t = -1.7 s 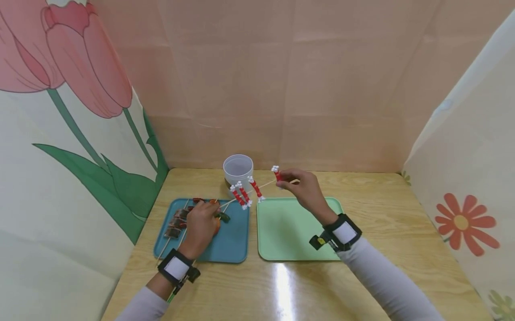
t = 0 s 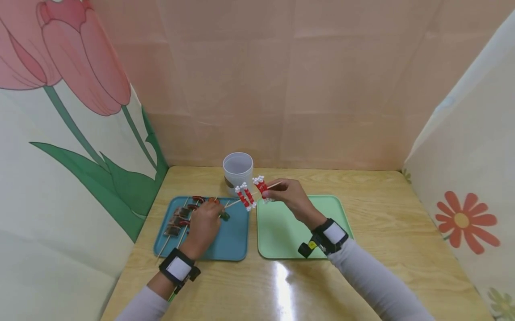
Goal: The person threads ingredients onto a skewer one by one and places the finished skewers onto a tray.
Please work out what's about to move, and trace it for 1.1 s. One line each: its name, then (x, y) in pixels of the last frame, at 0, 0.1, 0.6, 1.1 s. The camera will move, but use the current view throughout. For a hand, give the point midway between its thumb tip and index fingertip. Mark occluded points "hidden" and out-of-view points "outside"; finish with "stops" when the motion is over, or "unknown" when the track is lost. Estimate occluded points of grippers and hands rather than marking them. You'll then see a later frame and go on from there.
wooden skewer with red-and-white pieces: (245, 198) (245, 202) (231, 218) hidden
red-and-white toy food piece: (263, 186) (262, 190) (242, 204) hidden
left hand: (233, 210) (233, 214) (227, 243) unknown
right hand: (278, 191) (276, 194) (263, 216) unknown

